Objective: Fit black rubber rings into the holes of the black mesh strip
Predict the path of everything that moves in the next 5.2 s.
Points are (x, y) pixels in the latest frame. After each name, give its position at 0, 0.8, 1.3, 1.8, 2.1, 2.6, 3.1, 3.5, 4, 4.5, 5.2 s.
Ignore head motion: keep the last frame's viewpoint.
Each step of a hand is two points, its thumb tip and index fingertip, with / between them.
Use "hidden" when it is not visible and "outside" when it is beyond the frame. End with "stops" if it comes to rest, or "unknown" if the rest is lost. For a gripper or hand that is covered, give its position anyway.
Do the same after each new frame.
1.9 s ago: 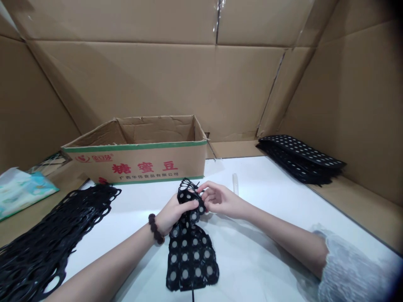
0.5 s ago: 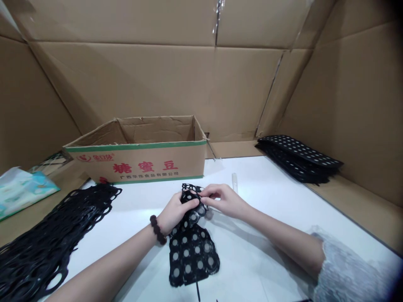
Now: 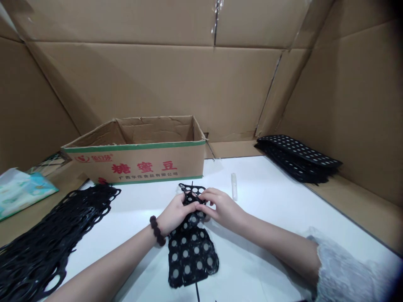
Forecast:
black perforated rubber mesh strip: (191, 238) (192, 234) (189, 232) (191, 231) (193, 234) (192, 234) (192, 236) (192, 237) (193, 237) (184, 230) (184, 231)
left hand: (201, 202)/(203, 200) (189, 196)/(193, 193) (192, 192)/(196, 191) (195, 202)/(204, 192) (197, 205)/(207, 197) (193, 205)/(202, 197) (197, 198)/(204, 195) (198, 198)/(207, 196) (203, 213)/(204, 201) (194, 202)/(198, 195) (198, 202)/(205, 192)
right hand: (200, 204)/(197, 203) (209, 125)/(202, 126) (187, 191)/(180, 185) (195, 200)/(191, 192) (199, 191)/(195, 193) (215, 165)/(212, 167) (197, 194)/(188, 191) (206, 176)/(201, 180) (185, 128)/(184, 135) (198, 201)/(195, 192) (199, 199)/(197, 193)

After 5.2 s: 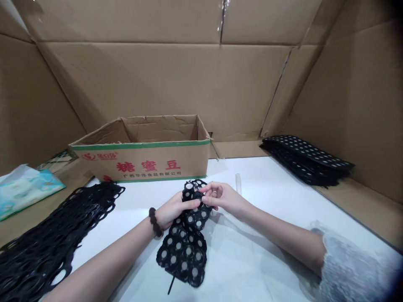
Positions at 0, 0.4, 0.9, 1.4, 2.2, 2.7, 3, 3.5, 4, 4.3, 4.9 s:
black perforated rubber mesh strip: (187, 232) (187, 228) (184, 230) (182, 227) (184, 229) (185, 228) (184, 229) (185, 229) (187, 231) (193, 231) (194, 238)
small black rubber ring: hidden hidden hidden hidden hidden (227, 171) (229, 162) (233, 147) (238, 129) hidden hidden
left hand: (202, 202)/(208, 193) (201, 208)/(205, 200) (199, 201)/(204, 198) (197, 199)/(200, 196) (204, 211)/(210, 201) (200, 198)/(204, 198) (204, 201)/(208, 199) (206, 205)/(211, 196) (204, 204)/(208, 203) (199, 212)/(204, 203) (201, 209)/(204, 212)
right hand: (202, 199)/(201, 194) (209, 197)/(207, 195) (205, 211)/(212, 208) (210, 202)/(208, 205) (203, 203)/(206, 211) (230, 165)/(224, 175) (204, 190)/(197, 182) (198, 197)/(193, 193) (243, 127)/(233, 131) (186, 131)/(191, 139) (200, 211)/(193, 194)

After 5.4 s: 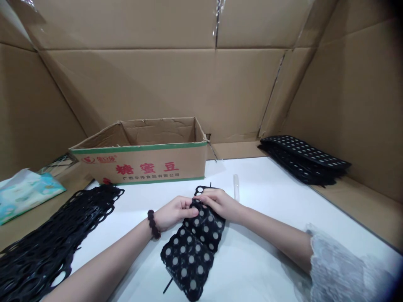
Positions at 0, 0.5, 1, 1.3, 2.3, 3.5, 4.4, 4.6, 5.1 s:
black perforated rubber mesh strip: (196, 242) (198, 240) (196, 239) (196, 239) (184, 222) (184, 217) (181, 225) (184, 225) (192, 233)
small black rubber ring: hidden hidden hidden hidden hidden (227, 172) (223, 166) (222, 165) hidden
left hand: (199, 212)/(205, 214) (201, 210)/(210, 203) (200, 209)/(207, 207) (202, 210)/(210, 208) (191, 203)/(196, 195) (194, 208)/(196, 206) (197, 206)/(202, 202) (199, 209)/(203, 208) (192, 209)/(199, 205)
right hand: (202, 198)/(193, 202) (204, 185)/(204, 188) (200, 201)/(195, 200) (207, 187)/(202, 191) (200, 191)/(199, 187) (222, 170)/(225, 172) (201, 192)/(196, 193) (224, 163)/(219, 165) (188, 138)/(184, 141)

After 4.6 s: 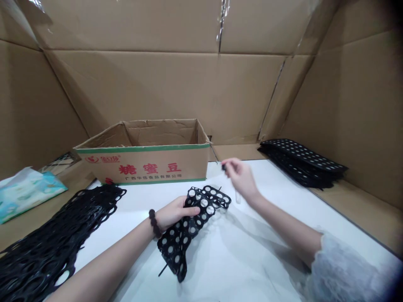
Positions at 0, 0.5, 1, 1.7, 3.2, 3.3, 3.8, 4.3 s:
black perforated rubber mesh strip: (187, 226) (195, 234) (196, 235) (199, 233) (191, 226) (191, 225) (191, 227) (189, 221)
right hand: (226, 165)/(221, 167) (192, 140)/(188, 143) (198, 215)/(193, 199) (205, 192)/(203, 198) (200, 216)/(200, 205) (201, 211)/(200, 206) (204, 205)/(200, 210) (204, 217)/(209, 212)

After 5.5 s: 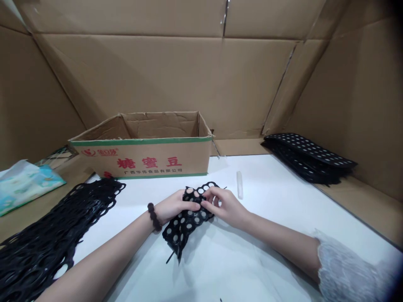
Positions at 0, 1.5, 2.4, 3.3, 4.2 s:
black perforated rubber mesh strip: (190, 218) (200, 222) (200, 223) (197, 224) (196, 195)
left hand: (201, 207)/(201, 203) (194, 207)/(199, 208) (196, 215)/(198, 215) (198, 216)/(207, 209) (190, 193)/(192, 189)
right hand: (205, 203)/(205, 202) (196, 127)/(195, 131) (201, 198)/(200, 195) (201, 199)/(200, 202) (196, 150)/(195, 156)

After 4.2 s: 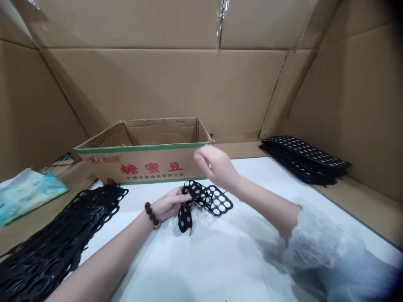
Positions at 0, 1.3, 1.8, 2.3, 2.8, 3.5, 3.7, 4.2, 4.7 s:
black perforated rubber mesh strip: (198, 199) (192, 208) (198, 205) (204, 214) (201, 217) (205, 212) (202, 211) (194, 211) (194, 209)
small black rubber ring: hidden hidden hidden hidden hidden (231, 132) (192, 127) hidden hidden
left hand: (192, 197)/(194, 193) (197, 201)/(201, 196) (200, 205)/(204, 198) (194, 210)/(198, 202) (194, 203)/(201, 196) (198, 204)/(200, 201) (196, 197)/(197, 194) (198, 210)/(203, 201) (197, 204)/(202, 204)
right hand: (197, 156)/(196, 161) (198, 195)/(196, 196) (210, 173)/(209, 178) (190, 133)/(191, 139) (194, 205)/(196, 196) (229, 130)/(226, 137) (193, 119)/(195, 131) (204, 202)/(211, 204) (203, 210)/(203, 206)

